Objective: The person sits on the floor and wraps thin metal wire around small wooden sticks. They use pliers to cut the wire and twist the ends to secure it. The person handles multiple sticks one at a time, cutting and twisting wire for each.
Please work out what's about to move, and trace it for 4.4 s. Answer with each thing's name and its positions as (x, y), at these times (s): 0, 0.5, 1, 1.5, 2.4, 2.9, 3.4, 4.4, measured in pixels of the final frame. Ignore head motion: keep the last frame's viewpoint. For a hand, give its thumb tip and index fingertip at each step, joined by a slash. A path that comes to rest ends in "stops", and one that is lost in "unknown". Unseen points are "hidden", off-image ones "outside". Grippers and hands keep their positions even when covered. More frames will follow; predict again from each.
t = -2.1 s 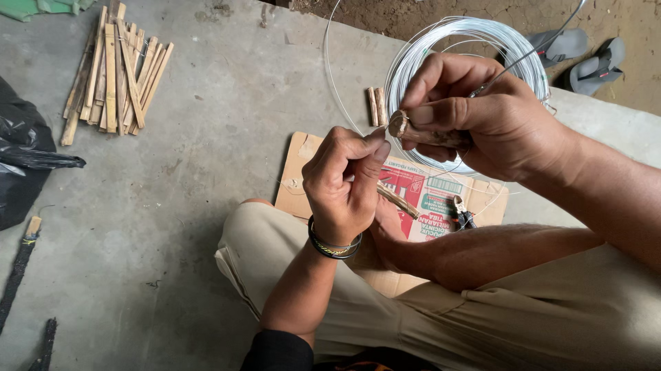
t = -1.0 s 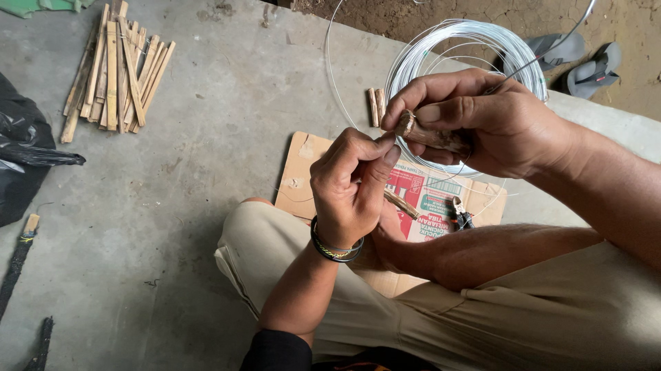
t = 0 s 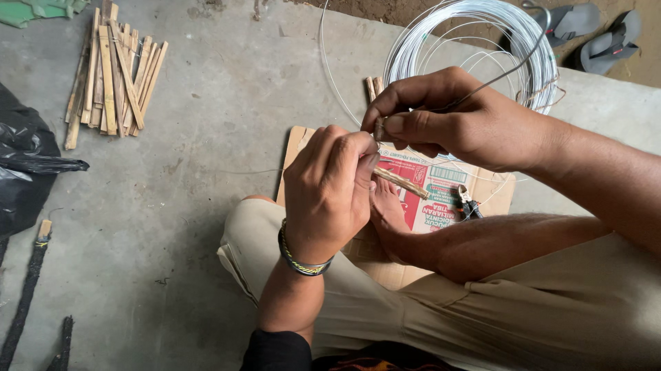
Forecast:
short thick wooden stick: (390, 132) (393, 150) (378, 161) (373, 174) (373, 181) (380, 167) (381, 143) (374, 142)
thin wire piece with hooked end: (454, 104) (440, 115) (436, 124) (435, 144) (446, 149) (464, 137) (462, 108) (453, 113)
left hand: (375, 150)/(366, 143) (361, 150)/(369, 138) (364, 141)/(346, 136) (364, 144)/(344, 139) (359, 152)/(338, 148) (362, 148)/(367, 140) (358, 140)/(367, 122) (382, 151)/(353, 181)
right hand: (390, 127)/(370, 134) (385, 143)/(367, 156) (380, 159)/(354, 170) (380, 174)/(356, 178) (397, 180)/(382, 164) (404, 165)/(383, 160) (406, 132)/(393, 133) (396, 135)/(388, 140)

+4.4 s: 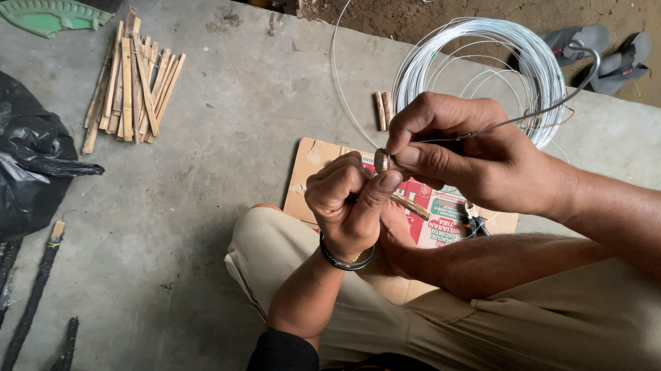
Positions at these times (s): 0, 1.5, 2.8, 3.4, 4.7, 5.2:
short thick wooden stick: (386, 162) (388, 149) (431, 133) (429, 155) (281, 110) (287, 114)
thin wire piece with hooked end: (463, 137) (434, 148) (467, 93) (438, 116) (308, 106) (311, 120)
left hand: (393, 169)/(364, 197) (382, 171)/(373, 185) (392, 166)/(396, 140) (399, 172)/(398, 131) (275, 110)/(260, 97) (283, 112)/(275, 100)
right hand: (407, 156)/(399, 160) (387, 165)/(374, 141) (436, 113)/(411, 117) (430, 131)/(408, 131) (455, 168)/(436, 169) (534, 126)/(501, 110)

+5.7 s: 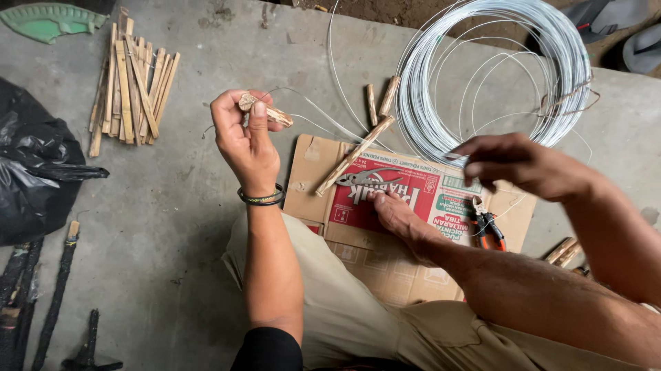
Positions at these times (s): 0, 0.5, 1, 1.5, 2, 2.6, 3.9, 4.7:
short thick wooden stick: (265, 110) (320, 105) (369, 117) (358, 118) (368, 121) (374, 127) (344, 123) (356, 156)
thin wire piece with hooked end: (294, 116) (264, 102) (395, 124) (389, 130) (393, 139) (405, 177) (384, 174) (362, 196)
left hand: (256, 102)/(246, 94) (320, 103)/(311, 90) (378, 120)/(368, 103) (366, 119)/(358, 105) (376, 125)/(366, 107) (379, 131)/(372, 111) (350, 128)/(347, 115) (362, 160)/(366, 153)

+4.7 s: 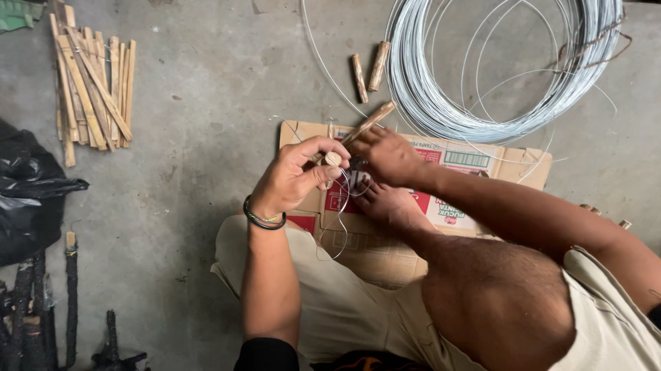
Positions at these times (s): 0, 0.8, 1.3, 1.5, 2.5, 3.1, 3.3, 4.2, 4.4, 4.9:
short thick wooden stick: (332, 163) (344, 181) (345, 182) (347, 183) (342, 185) (356, 167) (359, 169) (356, 176) (353, 179) (348, 183)
thin wire piece with hooked end: (343, 211) (349, 223) (351, 225) (351, 225) (344, 226) (374, 223) (374, 223) (371, 224) (365, 223) (354, 228)
grey metal pliers: (357, 165) (369, 128) (359, 137) (361, 137) (362, 139) (366, 133) (366, 133) (369, 139) (372, 141) (380, 133)
left hand: (339, 169)/(343, 156) (348, 183)/(355, 173) (348, 183)/(358, 172) (349, 183)/(358, 173) (337, 184)/(350, 172) (362, 172)/(359, 156) (362, 174)/(363, 156) (358, 181)/(359, 167) (359, 186)/(360, 175) (355, 190)/(357, 177)
right hand: (360, 163)/(351, 143) (362, 147)/(369, 132) (364, 153)/(366, 131) (364, 151)/(367, 127) (363, 159)/(364, 133) (389, 155)/(388, 131) (391, 151)/(390, 133) (390, 156)/(395, 140) (388, 162)/(393, 141) (381, 157)/(387, 137)

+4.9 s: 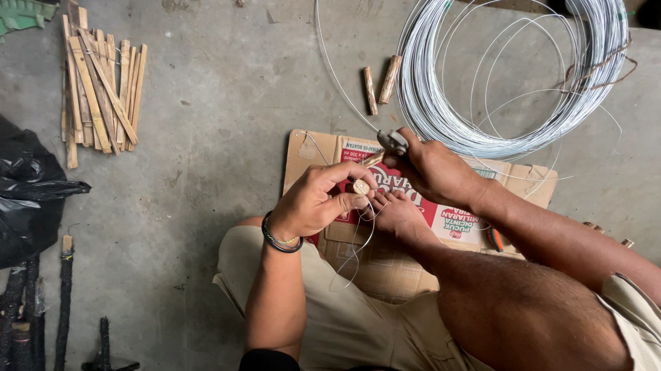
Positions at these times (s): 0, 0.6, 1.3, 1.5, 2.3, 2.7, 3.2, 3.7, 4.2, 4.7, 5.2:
short thick wooden stick: (362, 192) (361, 202) (358, 202) (361, 207) (359, 193) (341, 153) (353, 160) (324, 144) (327, 142) (331, 144) (346, 152)
thin wire piece with hooked end: (367, 237) (357, 247) (356, 247) (355, 252) (366, 252) (380, 201) (387, 185) (386, 222) (371, 234) (361, 230) (389, 219)
grey metal pliers: (393, 143) (383, 156) (387, 149) (385, 150) (379, 132) (381, 134) (383, 136) stops
left hand: (369, 200)/(370, 186) (356, 200)/(368, 192) (351, 197)/(363, 190) (348, 200)/(365, 193) (357, 188)/(366, 178) (354, 157)/(348, 142) (366, 163)/(361, 145) (337, 149)/(326, 128) (333, 145)/(324, 124) (334, 147)/(324, 131) (351, 154)/(339, 142)
right hand: (392, 167)/(398, 147) (381, 171)/(385, 147) (381, 168)/(387, 144) (381, 165)/(383, 141) (388, 152)/(399, 139) (390, 145)/(384, 150) (376, 155)/(367, 148) (415, 137)/(412, 145) (392, 180)/(391, 184) (384, 176)/(381, 182) (367, 176)/(368, 179)

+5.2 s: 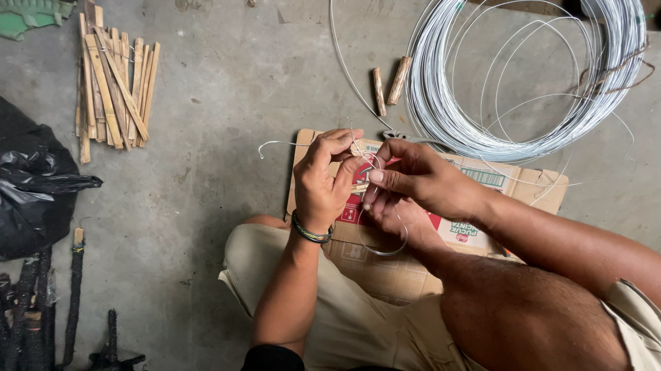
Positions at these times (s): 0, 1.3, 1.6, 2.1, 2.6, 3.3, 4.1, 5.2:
short thick wooden stick: (357, 148) (379, 165) (380, 160) (387, 169) (399, 182) (394, 181) (352, 133) (344, 156)
thin wire piece with hooked end: (398, 216) (385, 235) (388, 235) (409, 231) (419, 222) (405, 163) (367, 151) (314, 125)
left hand: (362, 150)/(350, 138) (381, 174)/(378, 159) (385, 171)/(378, 150) (389, 175)/(383, 164) (405, 194)/(398, 181) (394, 187)/(386, 178) (354, 142)/(351, 122) (340, 144)/(333, 140)
right hand: (377, 173)/(377, 176) (383, 111)/(395, 115) (384, 107)/(396, 110) (377, 112)/(391, 113) (388, 80)/(404, 84) (451, 31)/(461, 43) (387, 158)/(367, 152) (402, 190)/(394, 177)

